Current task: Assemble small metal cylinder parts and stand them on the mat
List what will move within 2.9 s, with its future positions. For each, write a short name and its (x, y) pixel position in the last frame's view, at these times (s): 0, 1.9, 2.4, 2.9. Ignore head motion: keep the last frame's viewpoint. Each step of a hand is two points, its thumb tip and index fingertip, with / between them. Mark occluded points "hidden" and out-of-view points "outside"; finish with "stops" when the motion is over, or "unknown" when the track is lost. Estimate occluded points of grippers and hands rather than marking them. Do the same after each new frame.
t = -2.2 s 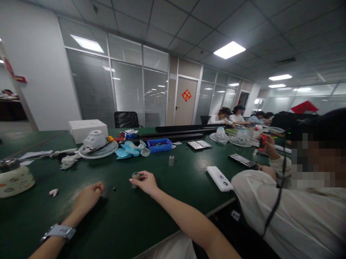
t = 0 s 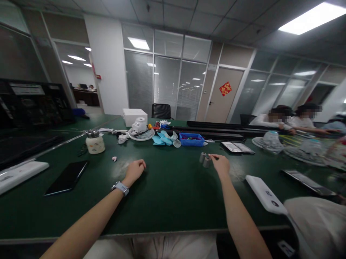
left hand: (142, 165)/(145, 168) (7, 170)/outside unknown

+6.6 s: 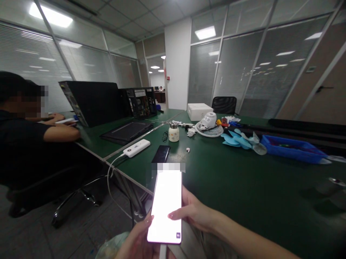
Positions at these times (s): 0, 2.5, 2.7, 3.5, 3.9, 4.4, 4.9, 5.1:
white smartphone with charging cable: (167, 205) (169, 201) (170, 202) (147, 157) (144, 151) (143, 151) (143, 153) (145, 154)
right hand: (170, 223)/(165, 189) (169, 222)/(164, 200) (169, 213)/(165, 198) (202, 187)/(194, 170) (274, 185)/(259, 170) (286, 195)/(269, 179) stops

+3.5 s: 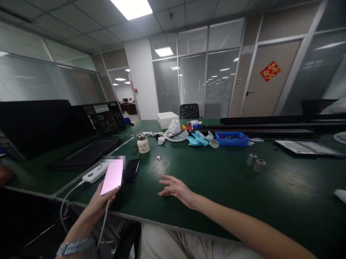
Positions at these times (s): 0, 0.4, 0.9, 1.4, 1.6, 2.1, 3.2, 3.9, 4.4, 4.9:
left hand: (120, 188)/(114, 176) (113, 185)/(111, 169) (98, 170)/(110, 166) (107, 172)/(114, 168) (109, 172)/(116, 169) (114, 177)/(117, 170) (110, 173)/(117, 168) (104, 171)/(115, 167) (111, 176)/(116, 169) (104, 172)/(115, 167)
right hand: (166, 189)/(161, 176) (215, 170)/(208, 161) (222, 174)/(215, 166) stops

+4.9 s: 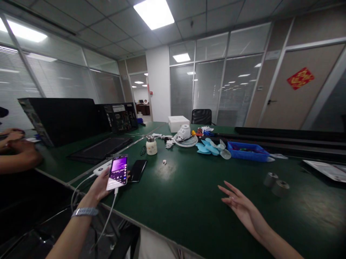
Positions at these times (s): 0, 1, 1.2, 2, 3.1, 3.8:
white smartphone with charging cable: (118, 173) (114, 174) (113, 174) (115, 172) (111, 162) (128, 165)
left hand: (112, 169)/(123, 165) (116, 173)/(122, 169) (117, 177)/(121, 168) (117, 177)/(121, 167) (119, 159)/(108, 160) (160, 161)/(156, 154)

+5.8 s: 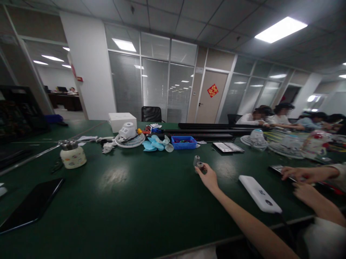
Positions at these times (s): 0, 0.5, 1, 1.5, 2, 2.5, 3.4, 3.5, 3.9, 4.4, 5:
gray metal cylinder: (200, 168) (166, 177) (164, 175) (176, 170) (202, 167) stops
gray metal cylinder: (197, 160) (197, 160) (197, 160) (197, 160) (197, 160) (197, 160) (197, 160) (197, 160) (197, 160) (196, 161) (162, 167)
tiny dark metal insert: hidden hidden hidden hidden (142, 179) (142, 179) (198, 157) (202, 160) (201, 162) hidden hidden
right hand: (196, 167)/(198, 165) (159, 180)/(160, 174) (160, 179)/(162, 174) (174, 171)/(175, 166) (199, 167)/(203, 163) (142, 182)/(145, 174) (198, 157)/(198, 157) (203, 159)/(204, 159) (202, 161)/(202, 162) (193, 160)/(199, 155) (161, 165)/(164, 156)

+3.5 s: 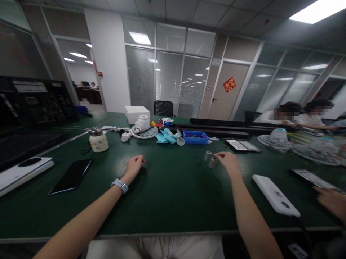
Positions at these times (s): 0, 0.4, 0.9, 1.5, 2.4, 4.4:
gray metal cylinder: (208, 156) (208, 156) (207, 156) (174, 158) (153, 163) hidden
left hand: (143, 156)/(144, 162) (143, 156)/(144, 162) (142, 158)/(144, 164) (150, 157)/(151, 158) (139, 166)/(139, 164) (124, 158)/(129, 156)
right hand: (215, 154)/(216, 155) (214, 156)/(214, 157) (205, 154)/(211, 150) (174, 156)/(177, 148) (148, 168)/(151, 159) (211, 141)/(217, 134)

